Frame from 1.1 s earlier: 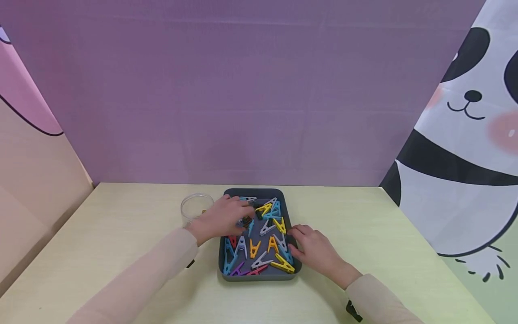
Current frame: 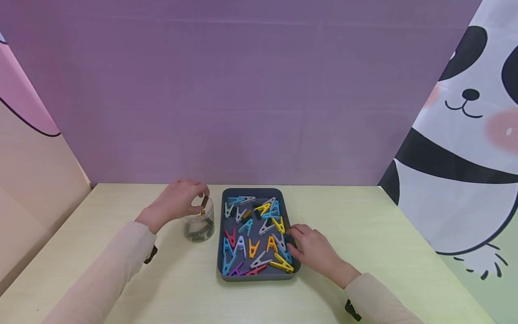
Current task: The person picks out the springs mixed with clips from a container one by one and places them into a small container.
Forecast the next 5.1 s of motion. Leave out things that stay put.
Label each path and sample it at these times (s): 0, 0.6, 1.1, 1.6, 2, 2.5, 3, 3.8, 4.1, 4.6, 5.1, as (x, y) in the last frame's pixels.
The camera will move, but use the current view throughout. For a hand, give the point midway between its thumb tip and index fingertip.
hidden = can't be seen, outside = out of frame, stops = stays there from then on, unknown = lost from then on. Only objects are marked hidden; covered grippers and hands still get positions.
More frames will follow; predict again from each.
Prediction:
left hand: (217, 202) (214, 205) (215, 205) (218, 201) (229, 198) (242, 206) (253, 214) (258, 216) stops

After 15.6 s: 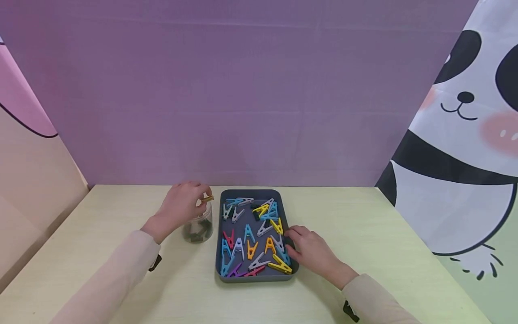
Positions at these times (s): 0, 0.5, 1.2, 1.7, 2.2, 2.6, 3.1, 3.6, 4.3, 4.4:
gold spring: (208, 199) (197, 204) hidden hidden hidden hidden hidden hidden hidden hidden
left hand: (219, 200) (209, 203) (212, 204) (215, 202) (228, 200) (244, 206) (256, 213) (263, 214) (267, 213) (267, 213)

